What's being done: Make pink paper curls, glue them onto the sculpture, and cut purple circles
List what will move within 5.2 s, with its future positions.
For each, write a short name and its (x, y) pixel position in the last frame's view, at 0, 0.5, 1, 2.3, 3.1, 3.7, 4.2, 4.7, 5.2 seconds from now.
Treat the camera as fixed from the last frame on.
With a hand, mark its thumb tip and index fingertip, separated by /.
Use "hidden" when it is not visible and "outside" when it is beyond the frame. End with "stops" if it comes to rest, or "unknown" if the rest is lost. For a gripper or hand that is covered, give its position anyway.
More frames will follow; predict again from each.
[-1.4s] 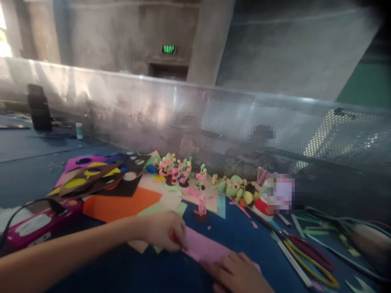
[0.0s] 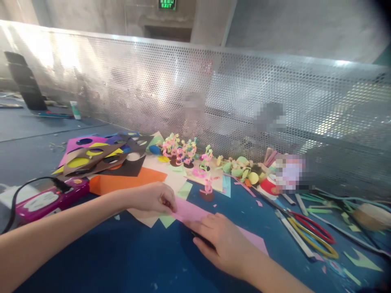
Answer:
pink paper strip: (205, 218) (205, 218) (206, 218) (208, 216) (205, 221) (215, 228) (202, 220) (228, 232) (224, 228)
left hand: (170, 213)/(177, 213) (167, 209)/(173, 207) (162, 209)/(171, 206) (160, 210)/(183, 192) (160, 208)/(181, 194) (160, 205)/(179, 201) (177, 186)/(181, 190) (219, 187)/(226, 189) (218, 203)/(219, 200)
right hand: (197, 239)/(185, 225) (190, 236)/(178, 223) (190, 236)/(179, 223) (186, 231)/(174, 219) (231, 264)/(216, 242) (281, 263)/(273, 264) (220, 238)/(217, 240) (242, 206)/(242, 214) (237, 207)/(235, 215)

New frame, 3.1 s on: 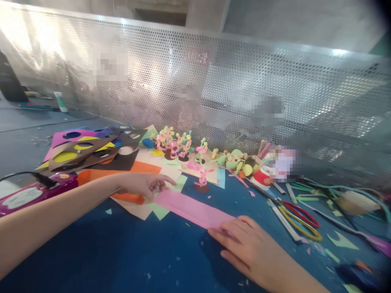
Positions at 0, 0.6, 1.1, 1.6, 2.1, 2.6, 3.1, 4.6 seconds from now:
pink paper strip: (199, 212) (208, 218) (195, 211) (220, 222) (217, 218) (220, 235) (219, 228) (200, 179)
left hand: (153, 201)/(175, 187) (153, 198)/(173, 194) (170, 178)/(175, 183) (212, 179)/(219, 180) (211, 195)/(212, 191) (218, 207)/(212, 220) (210, 192)/(212, 201) (195, 167)/(197, 165)
right hand: (223, 251)/(209, 232) (270, 248)/(262, 249) (212, 228)/(210, 230) (234, 196)/(235, 204) (230, 197)/(228, 205) (237, 193)/(239, 201) (232, 199)/(229, 212) (292, 209)/(294, 210)

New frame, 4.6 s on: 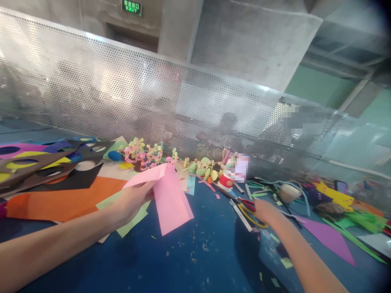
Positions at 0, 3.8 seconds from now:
pink paper strip: (166, 189) (158, 146)
left hand: (160, 178)/(164, 176) (157, 149)/(161, 149)

